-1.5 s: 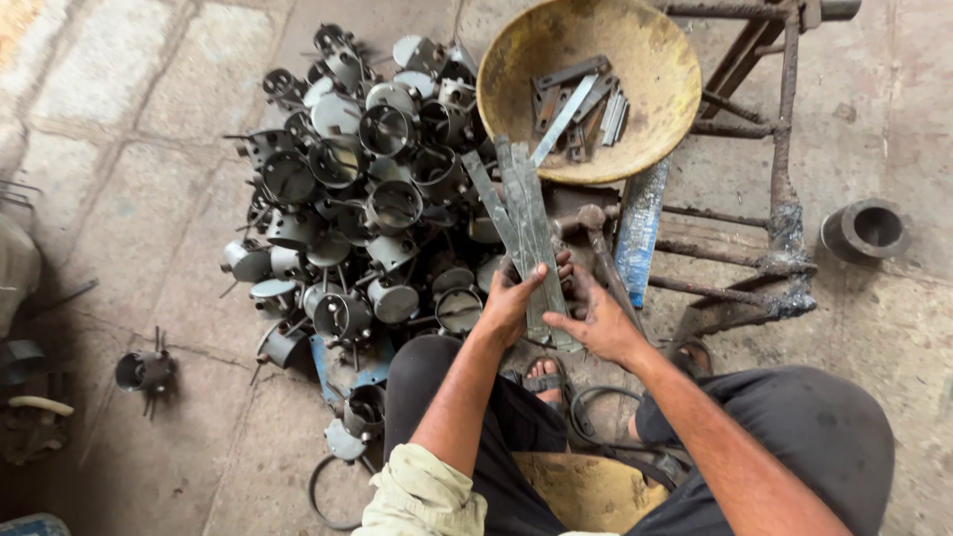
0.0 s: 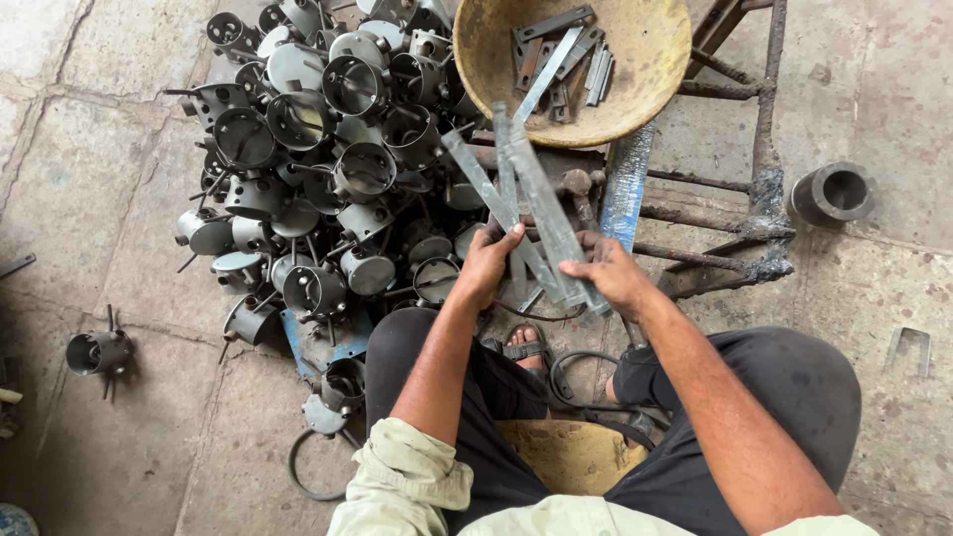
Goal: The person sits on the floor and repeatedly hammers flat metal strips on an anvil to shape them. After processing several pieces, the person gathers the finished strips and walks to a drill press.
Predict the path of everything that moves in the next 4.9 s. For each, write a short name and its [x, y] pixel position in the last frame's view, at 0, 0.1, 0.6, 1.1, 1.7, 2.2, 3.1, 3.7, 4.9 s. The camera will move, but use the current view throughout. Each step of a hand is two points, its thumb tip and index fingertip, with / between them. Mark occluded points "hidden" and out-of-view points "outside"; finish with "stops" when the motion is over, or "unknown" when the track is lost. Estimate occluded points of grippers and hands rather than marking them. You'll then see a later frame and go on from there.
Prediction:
bundle of flat metal strips: [536, 216] [544, 214] [549, 205] [555, 199] [465, 197] [452, 197] [459, 197] [488, 210] [541, 146]
single shiny metal strip: [546, 74] [546, 74] [546, 74] [546, 74] [546, 74] [545, 75] [520, 232] hidden hidden
left hand: [520, 225]/[529, 224] [522, 225]/[535, 222] [528, 230]/[538, 219] [519, 238]/[496, 202] [478, 195]/[463, 193] [464, 190]/[461, 191] [474, 187]/[460, 174] [501, 212]/[488, 189] [572, 104]/[551, 143]
right hand: [563, 268]/[559, 250] [572, 261]/[568, 242] [574, 252]/[567, 235] [564, 244]/[560, 225] [532, 114]/[538, 75] [557, 110]/[559, 86] [564, 293]/[560, 282] [547, 259]/[554, 252] [542, 225]/[566, 162]

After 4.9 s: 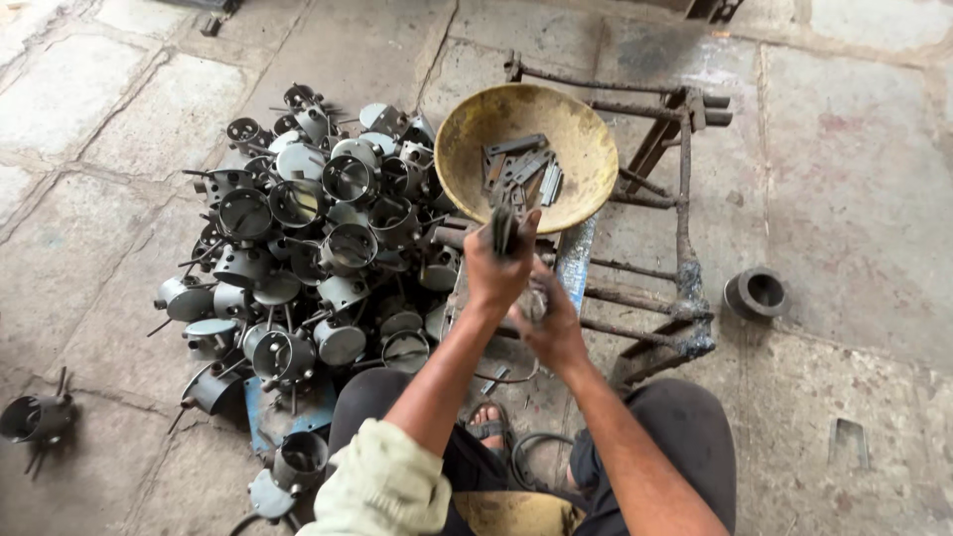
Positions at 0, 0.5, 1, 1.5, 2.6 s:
bundle of flat metal strips: [509, 246] [465, 229] [587, 358] [677, 445] outside
left hand: [534, 217]/[517, 244] [491, 242]/[488, 270] [626, 397]/[594, 360] outside/[596, 514] outside
right hand: [508, 309]/[529, 259] [569, 308]/[596, 273] [605, 400]/[575, 389] [672, 465]/[641, 455] outside

